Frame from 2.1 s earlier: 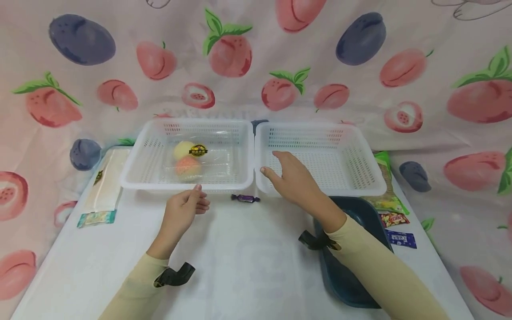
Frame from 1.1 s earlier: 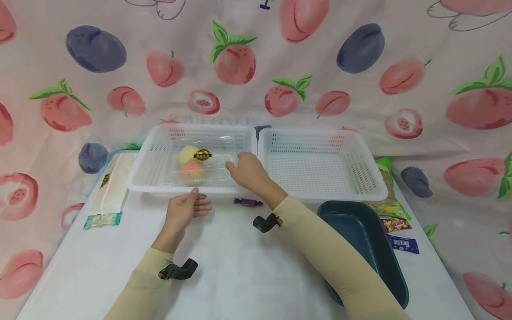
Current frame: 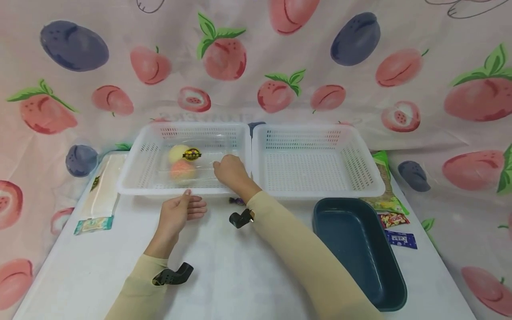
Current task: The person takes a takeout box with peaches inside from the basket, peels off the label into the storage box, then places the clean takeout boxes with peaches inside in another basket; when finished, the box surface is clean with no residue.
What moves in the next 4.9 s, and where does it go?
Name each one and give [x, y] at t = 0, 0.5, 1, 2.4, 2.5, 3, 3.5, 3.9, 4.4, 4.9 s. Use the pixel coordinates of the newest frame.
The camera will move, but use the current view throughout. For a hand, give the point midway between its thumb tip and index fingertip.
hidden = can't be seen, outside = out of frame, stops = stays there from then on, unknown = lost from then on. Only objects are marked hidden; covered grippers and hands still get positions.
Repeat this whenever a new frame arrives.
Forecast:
clear plastic takeout box with peaches: [193, 160] [191, 161] [193, 160] [211, 146] [213, 148] [222, 154] [231, 164] [243, 171] [248, 180] [255, 194]
round black and gold label: [192, 154] [188, 154] [191, 155] [210, 140] [213, 141] [223, 147] [233, 159] [245, 166] [250, 175] [255, 189]
right hand: [221, 166] [222, 165] [224, 162] [257, 155] [260, 155] [271, 160] [281, 172] [292, 179] [298, 188] [305, 198]

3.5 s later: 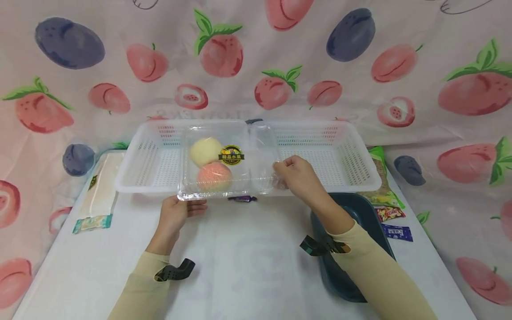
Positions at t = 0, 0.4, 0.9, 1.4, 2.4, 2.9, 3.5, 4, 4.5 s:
clear plastic takeout box with peaches: [230, 161] [241, 167] [247, 177] [253, 190] [258, 217] [264, 232] [263, 234] [261, 238] [262, 241]
round black and gold label: [231, 156] [243, 163] [248, 171] [254, 185] [260, 215] [265, 227] [262, 233] stops
right hand: [279, 168] [290, 174] [296, 183] [303, 193] [309, 219] [313, 231] [310, 236] [308, 234] [305, 235]

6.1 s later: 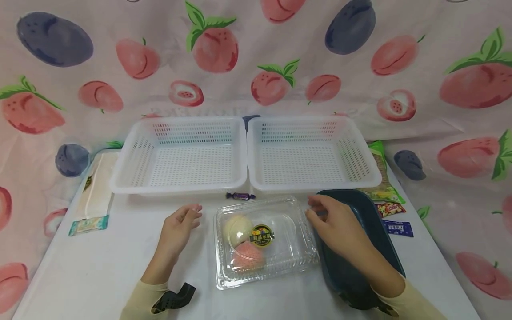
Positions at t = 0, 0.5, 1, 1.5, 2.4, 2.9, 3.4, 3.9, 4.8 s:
round black and gold label: [261, 236] [261, 236] [261, 236] [261, 236] [259, 238] [259, 238] [259, 238] [260, 238] [271, 225]
left hand: [200, 205] [213, 216] [223, 223] stops
right hand: [308, 204] [289, 201] [270, 209] [266, 221] [268, 230] [268, 229] [267, 230] [268, 230] [278, 218]

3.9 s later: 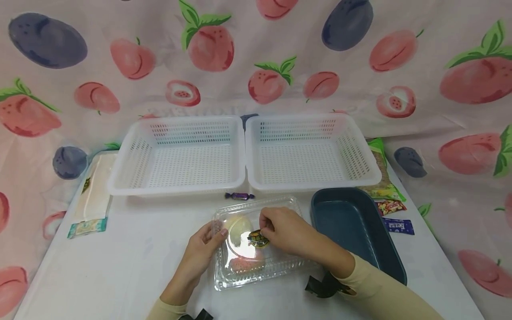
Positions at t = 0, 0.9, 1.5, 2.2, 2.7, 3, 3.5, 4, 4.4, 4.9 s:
round black and gold label: [258, 238] [269, 225] [285, 218] [309, 213] [323, 212] [328, 215] [331, 222] [334, 231] [334, 235] [333, 235]
right hand: [266, 231] [277, 218] [292, 210] [315, 206] [329, 205] [334, 208] [337, 215] [339, 223] stops

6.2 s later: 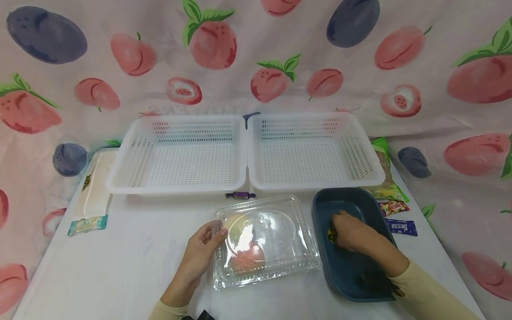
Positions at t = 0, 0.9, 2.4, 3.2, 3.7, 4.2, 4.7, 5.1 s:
clear plastic takeout box with peaches: [264, 242] hidden [264, 242] [263, 242] [264, 242] [260, 239] [259, 219] [258, 193]
right hand: [337, 232] [331, 234] [383, 147] [378, 163] stops

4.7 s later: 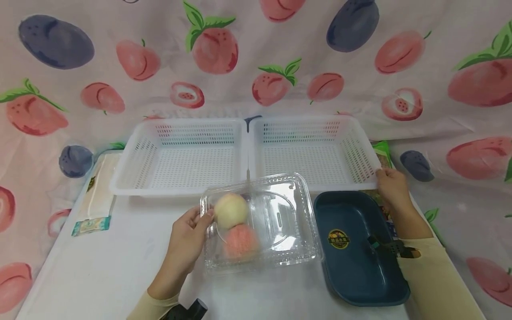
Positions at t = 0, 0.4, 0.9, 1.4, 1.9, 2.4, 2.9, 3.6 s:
clear plastic takeout box with peaches: [259, 221] [258, 195] [271, 171] [288, 152] [301, 150] [300, 154] [299, 158] [308, 162]
left hand: [213, 208] [213, 183] [226, 156] [249, 139] [265, 131] [264, 135] [268, 140] [265, 142]

